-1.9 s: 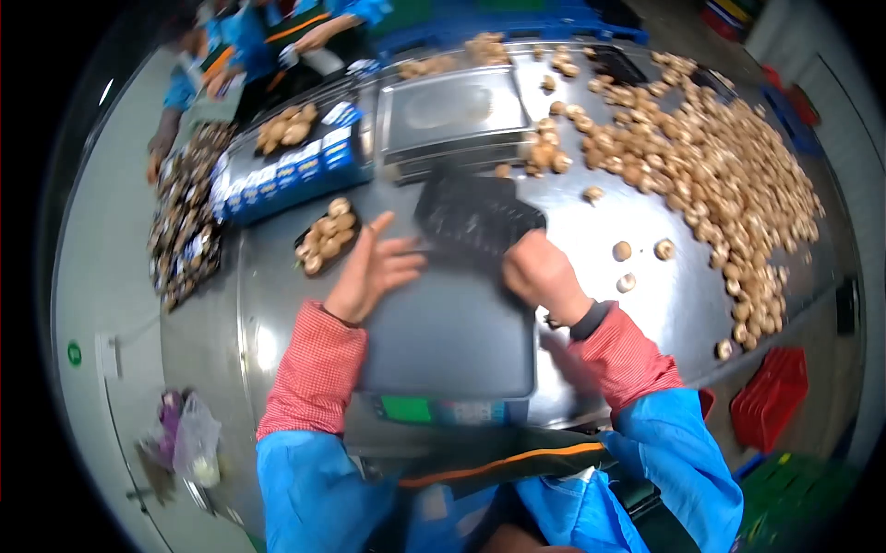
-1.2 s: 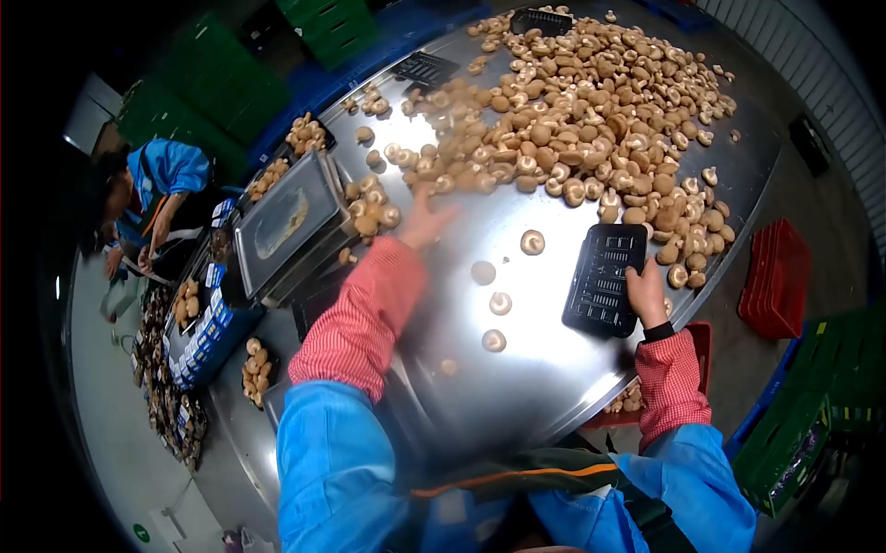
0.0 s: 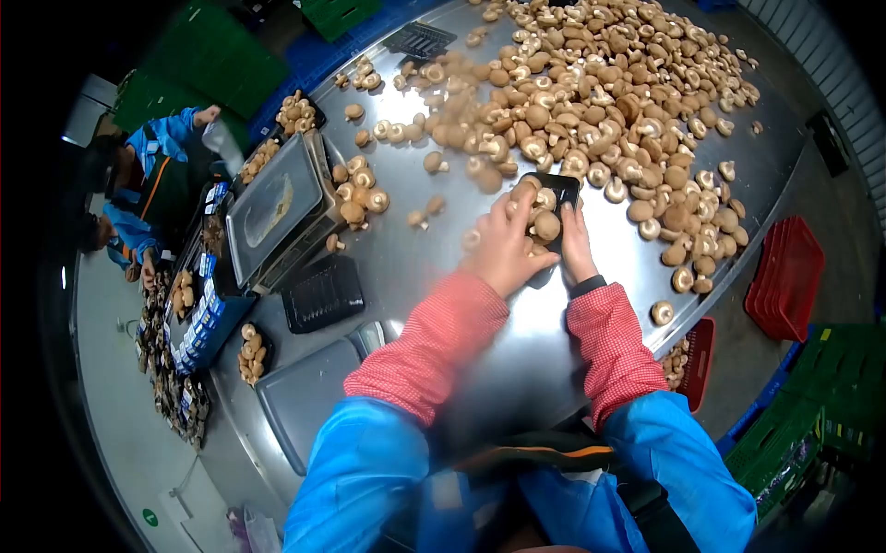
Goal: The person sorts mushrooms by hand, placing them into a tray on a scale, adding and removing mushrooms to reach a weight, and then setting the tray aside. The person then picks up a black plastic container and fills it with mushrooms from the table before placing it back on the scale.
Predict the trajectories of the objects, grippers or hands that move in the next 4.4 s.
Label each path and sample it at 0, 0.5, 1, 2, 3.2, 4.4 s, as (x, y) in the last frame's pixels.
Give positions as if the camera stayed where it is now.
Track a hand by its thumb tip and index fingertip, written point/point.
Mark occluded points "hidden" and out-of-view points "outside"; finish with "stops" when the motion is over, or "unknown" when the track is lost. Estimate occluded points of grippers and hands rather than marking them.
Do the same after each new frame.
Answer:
black plastic tray: (543, 224) (536, 296) (379, 378) (322, 420) (315, 432) (306, 418)
brown mushroom: hidden hidden hidden (373, 409) (319, 409) (331, 394)
left hand: (548, 260)/(528, 193) (487, 300)/(466, 268) (349, 382)/(340, 351) (290, 449)/(282, 436) (390, 494)/(390, 490) (305, 446)/(297, 433)
right hand: (567, 202)/(557, 196) (580, 288)/(555, 276) (404, 395)/(406, 390) (372, 407)/(360, 400) (323, 407)/(319, 394) (332, 378)/(326, 368)

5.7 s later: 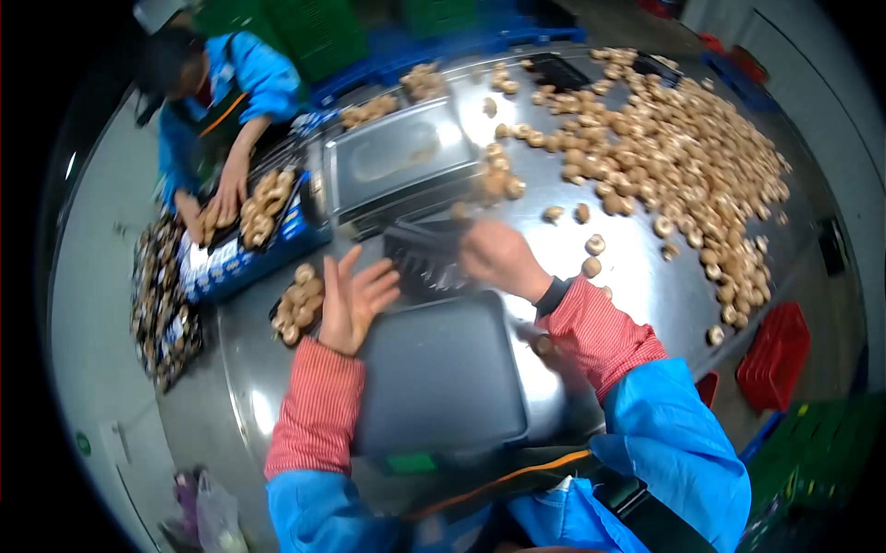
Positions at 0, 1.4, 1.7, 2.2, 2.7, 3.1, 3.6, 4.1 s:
black plastic tray: (432, 256) (675, 460) (666, 482) (662, 486) (658, 483) (672, 468) (693, 440) (703, 426)
left hand: (327, 256)/(361, 247) (686, 439)/(685, 431) (677, 464)/(677, 455) (657, 460)/(659, 449) (661, 479)/(629, 481) (680, 394)/(694, 368) (735, 306)/(747, 288) (721, 292)/(743, 281)
right hand: (468, 254)/(472, 248) (699, 478)/(704, 464) (688, 499)/(699, 484) (681, 521)/(692, 507) (679, 500)/(689, 485) (689, 472)/(695, 460) (710, 439)/(712, 430) (720, 421)/(721, 413)

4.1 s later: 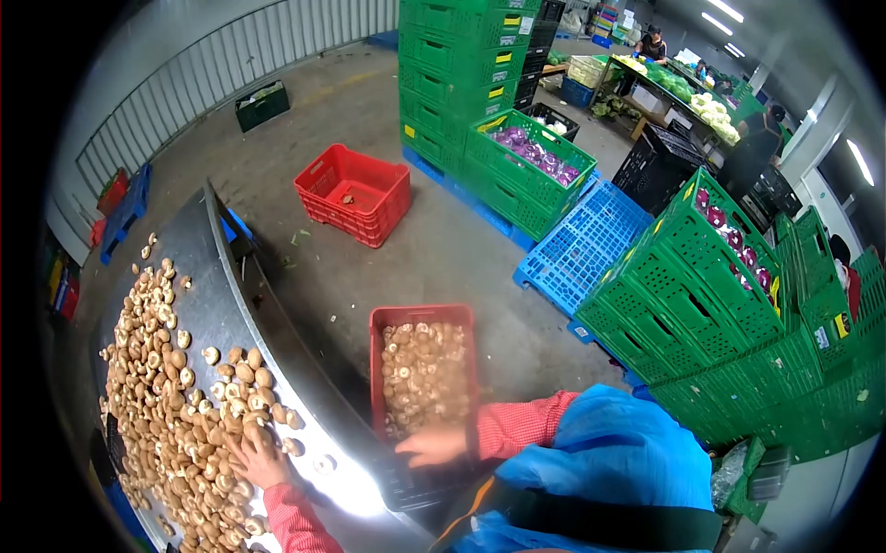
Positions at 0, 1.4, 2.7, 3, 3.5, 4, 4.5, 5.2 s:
black plastic tray: (426, 478) (395, 464) (242, 393) (280, 473) (303, 534) outside outside outside
left hand: (276, 451)/(251, 428) (247, 424)/(229, 416) (299, 512)/(257, 524) (279, 506)/(243, 525) outside outside outside unknown
right hand: (414, 467)/(405, 458) (384, 450)/(377, 440) (226, 389)/(221, 383) (259, 463)/(260, 459) (280, 520)/(282, 521) outside outside unknown

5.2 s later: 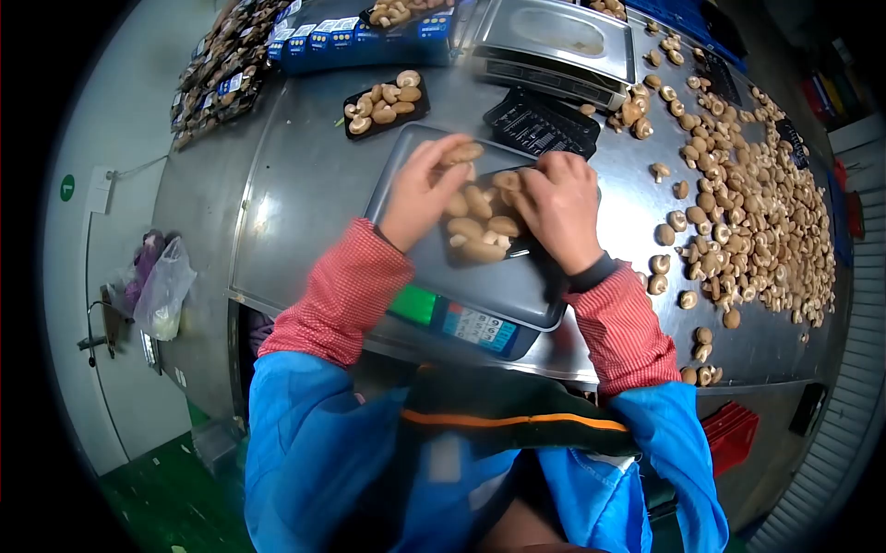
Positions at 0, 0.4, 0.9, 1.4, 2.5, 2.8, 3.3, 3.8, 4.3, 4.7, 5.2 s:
black plastic tray: (487, 218) (487, 218) (487, 218) (487, 218) (487, 218) (515, 212) (457, 123) (394, 7) outside stops
black plastic tray: (541, 126) (541, 126) (541, 126) (541, 126) (541, 126) (541, 126) (554, 130) (538, 125) (561, 120) (622, 279) (750, 350)
brown mushroom: (462, 153) (511, 195) (490, 209) (490, 209) (490, 209) (492, 191) (432, 107) hidden hidden hidden hidden
brown mushroom: (653, 286) (688, 314) hidden hidden hidden hidden hidden hidden hidden hidden hidden
left hand: (467, 169)/(471, 139) (500, 212)/(496, 177) (451, 188)/(456, 166) (426, 255)/(414, 217) (433, 252)/(427, 234) (446, 236)/(445, 224) (396, 152)/(395, 142) (363, 36)/(359, 36) (506, 71)/(513, 81) (619, 239)/(628, 222) (668, 296)/(693, 244)
right hand: (521, 191)/(529, 179) (688, 327)/(686, 315) (651, 381)/(650, 375) (621, 279)/(627, 260) (605, 254)/(608, 239) (587, 236)/(587, 224) (560, 146)/(567, 144) (539, 155)/(552, 148) (584, 177)/(586, 174) (651, 284)/(679, 259) (768, 352)/(771, 352)

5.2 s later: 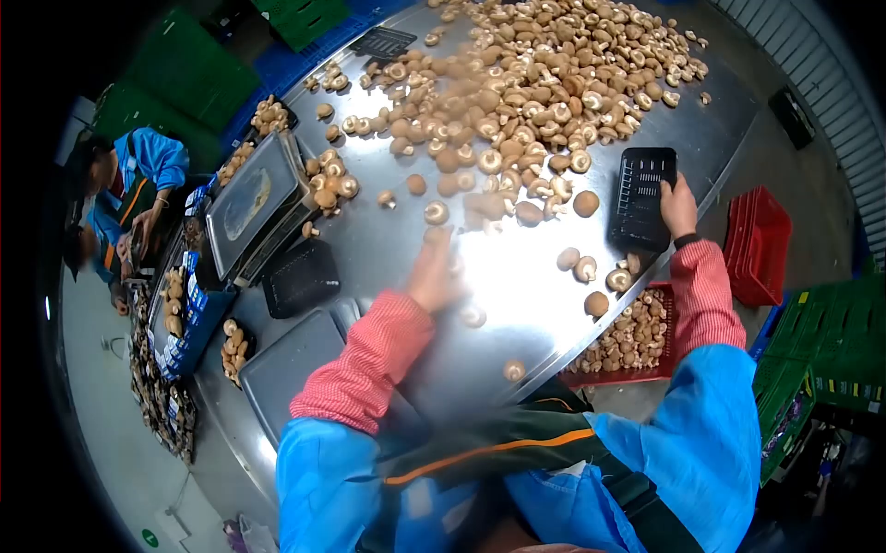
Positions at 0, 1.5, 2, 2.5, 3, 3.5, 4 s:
black plastic tray: (644, 198) (503, 254) (451, 291) (324, 356) (307, 380) stops
left hand: (473, 287)/(447, 225) (499, 281)/(482, 233) (401, 304)/(380, 272) (294, 347)/(296, 327) (276, 383)/(252, 361) (315, 400)/(295, 372) (278, 450)/(277, 441)
right hand: (659, 179)/(666, 172) (531, 225)/(512, 221) (486, 264)/(464, 264) (352, 358)/(363, 346) (363, 372)/(366, 361) (425, 319)/(421, 306) (408, 306)/(399, 297)

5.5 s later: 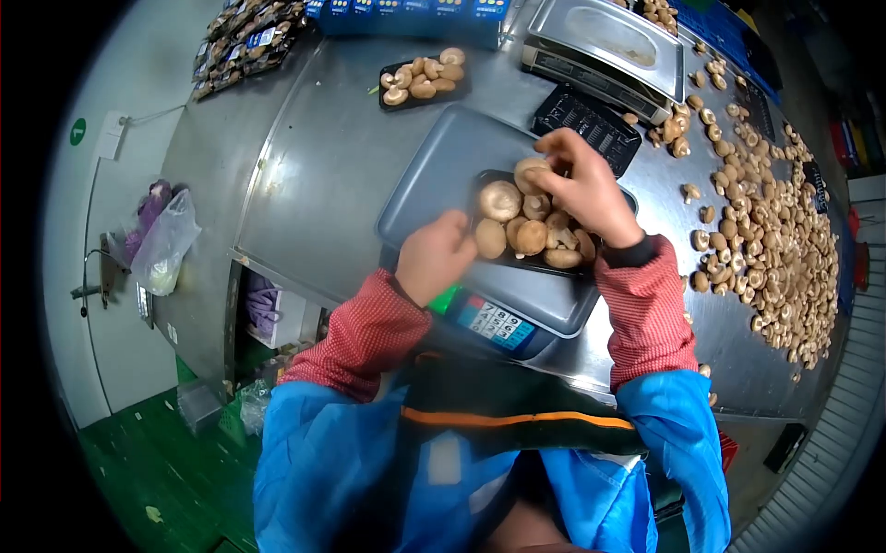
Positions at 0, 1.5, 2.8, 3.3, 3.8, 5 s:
black plastic tray: (536, 224) (523, 189) outside stops
black plastic tray: (588, 127) (587, 132) (606, 164) (672, 344) (726, 322) (684, 306)
brown mushroom: (533, 174) (554, 165) hidden hidden hidden hidden
left hand: (471, 238)/(463, 224) (452, 201)/(455, 186) (616, 121)/(600, 99) (715, 315)/(715, 289) (696, 271)/(727, 221) (722, 297)/(715, 278)
right hand: (534, 171)/(540, 153) (629, 160)/(629, 156) (621, 222)/(633, 221) (713, 345)/(716, 335) (755, 329)/(761, 328) (737, 334)/(724, 314)

